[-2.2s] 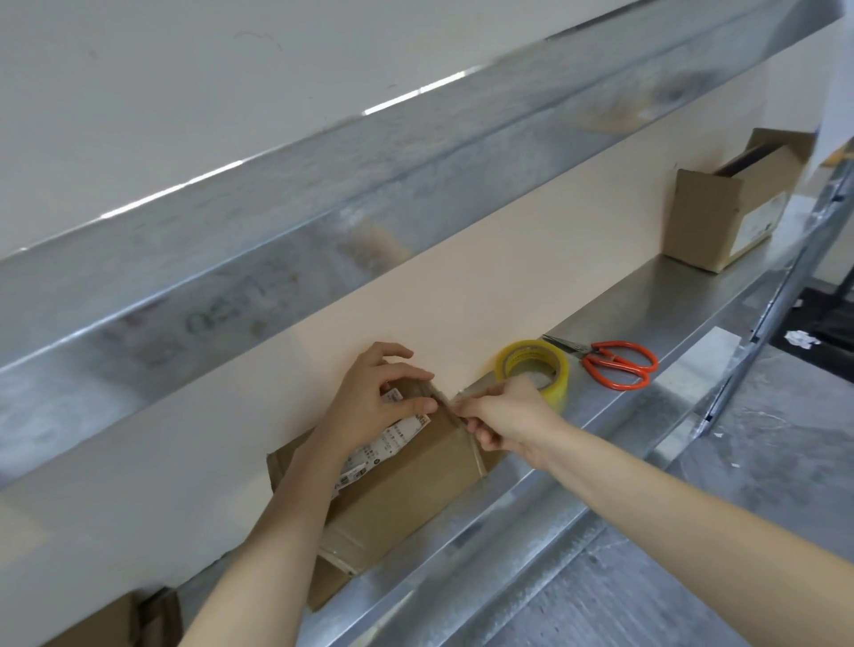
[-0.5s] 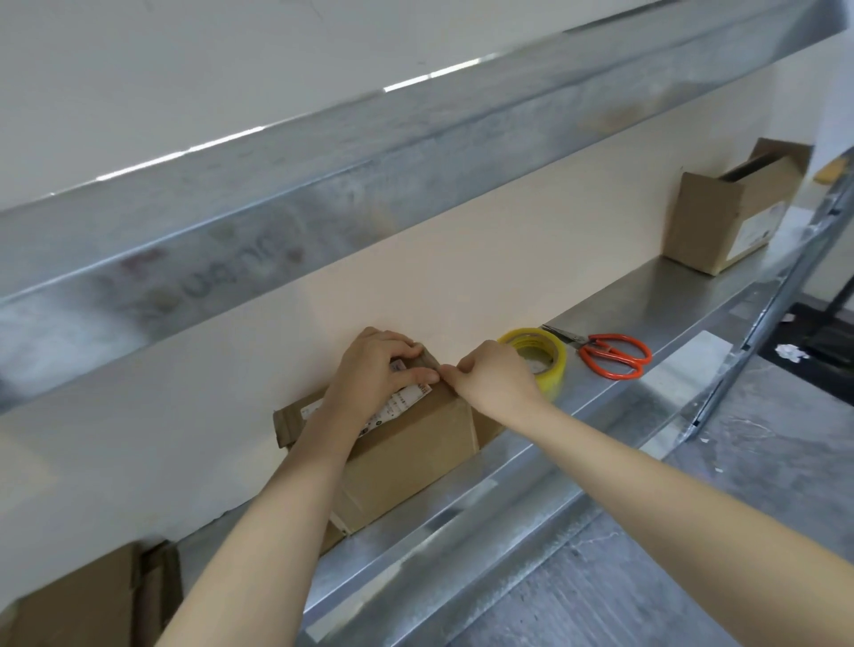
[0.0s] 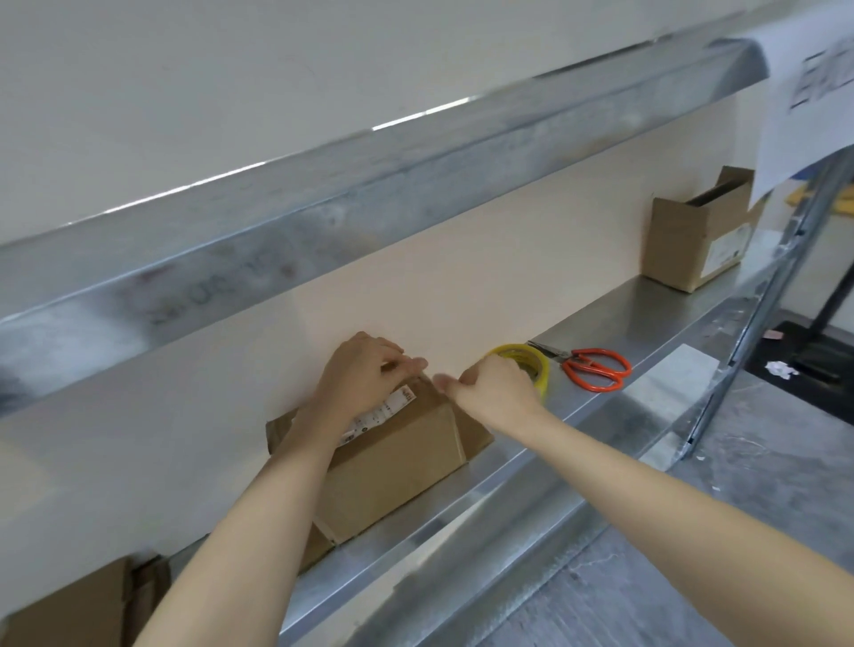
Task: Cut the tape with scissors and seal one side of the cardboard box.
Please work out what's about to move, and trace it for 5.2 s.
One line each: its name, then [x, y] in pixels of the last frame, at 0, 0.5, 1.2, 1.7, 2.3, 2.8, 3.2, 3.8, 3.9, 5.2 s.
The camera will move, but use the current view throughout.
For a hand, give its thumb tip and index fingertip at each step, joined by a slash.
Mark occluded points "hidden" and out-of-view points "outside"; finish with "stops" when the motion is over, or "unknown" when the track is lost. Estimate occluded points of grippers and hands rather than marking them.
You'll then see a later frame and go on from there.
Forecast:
yellow tape roll: [523, 367] [518, 376] [528, 315] [560, 297] [579, 321] [595, 328] [598, 330] [597, 338] [583, 345] [552, 365]
left hand: [423, 360]/[415, 360] [510, 341]/[509, 345] [538, 322]/[509, 320] [533, 290]/[537, 302] [515, 288]/[519, 296] [509, 285]/[516, 295] [505, 287]/[509, 297] [497, 292]/[469, 283] [489, 288]/[450, 276] [508, 302]/[522, 283]
right hand: [435, 372]/[477, 404] [511, 388]/[511, 371] [530, 318]/[529, 324] [547, 295]/[554, 306] [557, 307]/[546, 300] [543, 309]/[551, 310] [553, 322]/[545, 324] [546, 326]/[546, 328] [541, 334]/[534, 329] [536, 377]/[520, 334]

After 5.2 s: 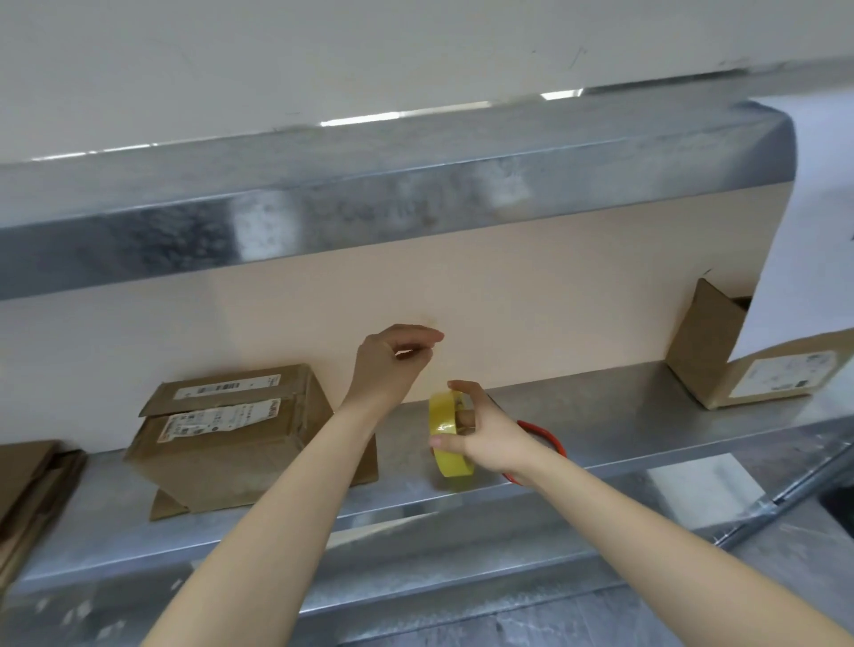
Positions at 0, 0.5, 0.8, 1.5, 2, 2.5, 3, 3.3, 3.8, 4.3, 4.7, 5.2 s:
yellow tape roll: [451, 435] [457, 442] [454, 437] [456, 435] [455, 434] [457, 433] [454, 430] [454, 431] [453, 435] [455, 435] [468, 425] [472, 414]
red-handled scissors: [536, 439] [536, 439] [517, 442] [550, 389] [524, 374] [517, 378] [543, 382] [554, 412] [565, 425] stops
left hand: [427, 349]/[442, 335] [460, 412]/[458, 337] [461, 416]/[455, 331] [466, 408]/[449, 317] [466, 408]/[453, 318] [463, 411]/[457, 320] [461, 411]/[451, 317] [463, 409]/[453, 321] [465, 407]/[453, 320] [464, 395]/[445, 317] [422, 366]/[425, 371] [477, 362]/[475, 359]
right hand: [426, 440]/[448, 384] [512, 414]/[520, 419] [504, 429]/[531, 438] [521, 400]/[554, 390] [498, 397]/[523, 379] [490, 388]/[516, 380] [519, 383]/[551, 384] [541, 407]/[575, 411] [452, 391]/[455, 388] [454, 383]/[462, 378] [466, 377]/[473, 374] [468, 346]/[473, 347]

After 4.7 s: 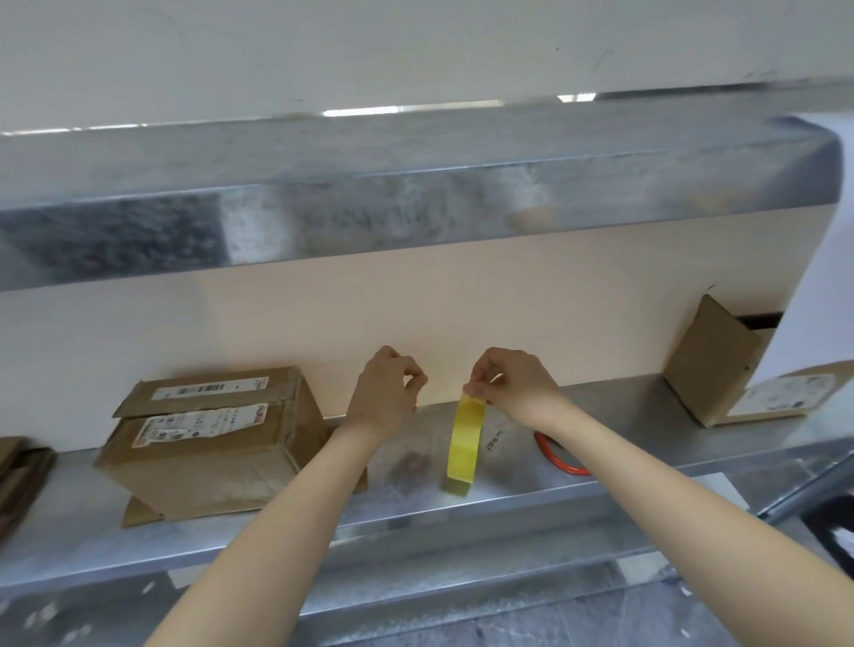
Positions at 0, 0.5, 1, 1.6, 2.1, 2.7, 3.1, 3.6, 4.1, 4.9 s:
yellow tape roll: [466, 438] [471, 427] [425, 390] [180, 490] [75, 522] [48, 536] outside outside [19, 556] [36, 556]
left hand: [418, 373]/[422, 377] [478, 373]/[476, 369] [404, 325]/[400, 330] [175, 323]/[180, 322] [113, 355]/[114, 363] [123, 370]/[117, 381] [102, 361]/[93, 375] [133, 365]/[119, 377] [143, 367]/[133, 379] [154, 382]/[137, 395]
right hand: [464, 386]/[473, 384] [470, 356]/[476, 357] [404, 406]/[418, 421] [148, 507]/[191, 531] [5, 516]/[99, 528] [4, 482]/[35, 519] outside outside outside/[16, 536] [18, 503]/[30, 534]

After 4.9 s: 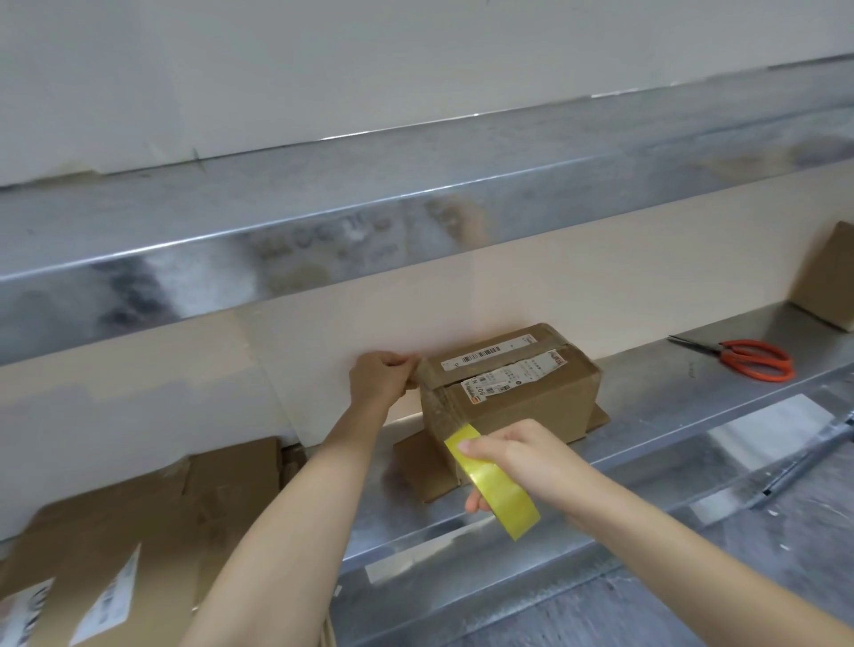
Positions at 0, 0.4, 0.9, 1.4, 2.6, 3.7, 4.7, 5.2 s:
yellow tape roll: [492, 482] [494, 485] [496, 483] [500, 491] [513, 481] [515, 499] [521, 508] [550, 460]
left hand: [419, 358]/[416, 369] [424, 360]/[424, 361] [451, 385]/[427, 380] [457, 401]/[428, 373] [424, 363]/[440, 359] [485, 429]/[466, 370] [486, 450]/[451, 451] [522, 398]/[526, 399]
right hand: [459, 442]/[460, 472] [457, 445]/[461, 476] [458, 438]/[462, 478] [467, 448]/[475, 488] [478, 440]/[483, 472] [482, 442]/[491, 499] [526, 494]/[523, 494] [705, 364]/[705, 369]

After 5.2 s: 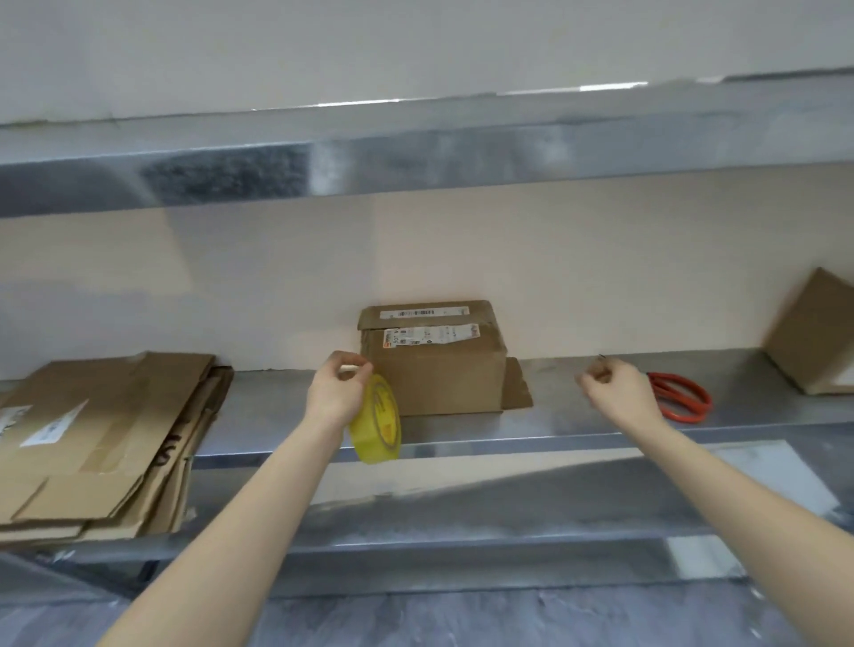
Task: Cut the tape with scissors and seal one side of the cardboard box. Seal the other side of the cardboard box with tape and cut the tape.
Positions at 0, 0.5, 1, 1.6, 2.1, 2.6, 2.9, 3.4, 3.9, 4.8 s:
yellow tape roll: [375, 418] [392, 414] [386, 412] [381, 413] [372, 412] [370, 415] [367, 414] [358, 428] [335, 432] [269, 452]
red-handled scissors: [670, 394] [646, 385] [645, 404] [548, 346] [459, 375] [431, 373] [426, 370] [430, 358] [422, 396] [317, 416]
left hand: [370, 361]/[368, 362] [392, 362]/[390, 360] [383, 369]/[390, 363] [390, 372]/[390, 364] [400, 371]/[390, 358] [404, 373]/[382, 328] [397, 371]/[380, 331] [388, 392]/[353, 337] [363, 416]/[344, 391] [269, 410]/[270, 409]
right hand: [580, 380]/[583, 385] [649, 384]/[655, 389] [639, 411]/[668, 421] [523, 348]/[525, 357] [444, 385]/[450, 384] [407, 382]/[448, 382] [404, 379]/[446, 374] [411, 369]/[443, 368] [403, 412]/[430, 404] [329, 422]/[347, 418]

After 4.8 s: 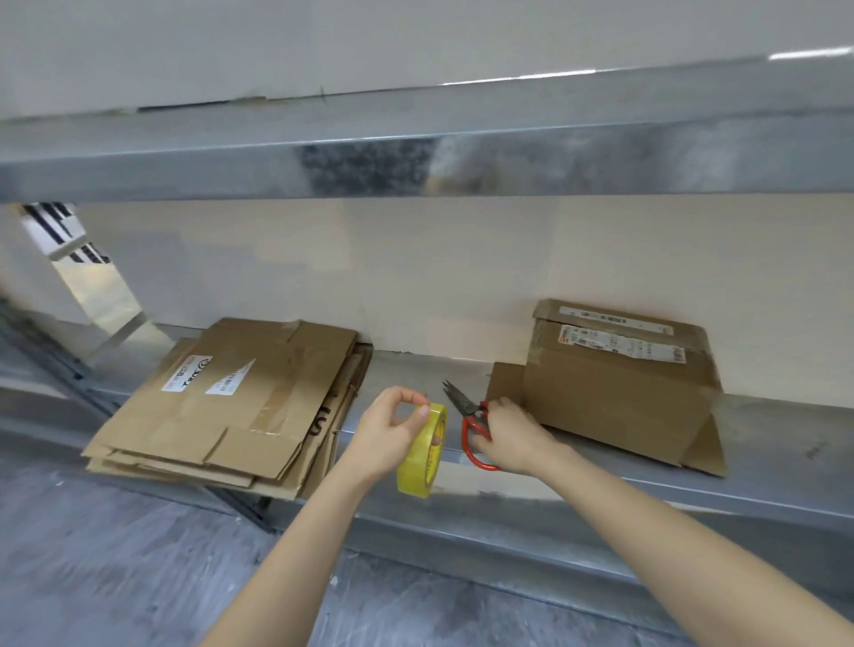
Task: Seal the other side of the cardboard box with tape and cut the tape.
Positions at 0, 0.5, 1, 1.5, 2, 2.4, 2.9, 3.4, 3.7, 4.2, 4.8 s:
yellow tape roll: [423, 450] [398, 445] [381, 425] [410, 413] [438, 408] [439, 405] [435, 379] [447, 393] [404, 402] [407, 372] [407, 372]
red-handled scissors: [472, 422] [451, 415] [460, 405] stops
small cardboard box with white labels on top: [621, 378] [621, 378] [621, 378] [621, 378] [621, 378] [621, 378] [621, 378] [621, 378] [621, 378] [617, 384] [715, 396]
left hand: [426, 407]/[425, 404] [408, 402]/[411, 403] [399, 387]/[400, 385] [433, 398]/[439, 369] [450, 393]/[450, 356] [454, 393]/[452, 354] [450, 389]/[453, 346] [457, 389]/[461, 342] [436, 395]/[435, 354] [463, 322]/[481, 293] [597, 341]/[640, 319]
right hand: [474, 425]/[489, 421] [447, 412]/[464, 425] [400, 384]/[405, 389] [441, 372]/[448, 381] [450, 375]/[454, 366] [454, 362]/[451, 370] [464, 367]/[460, 382] [464, 374]/[470, 380] [544, 341]/[544, 339] [532, 389]/[543, 366] [678, 433]/[678, 405]

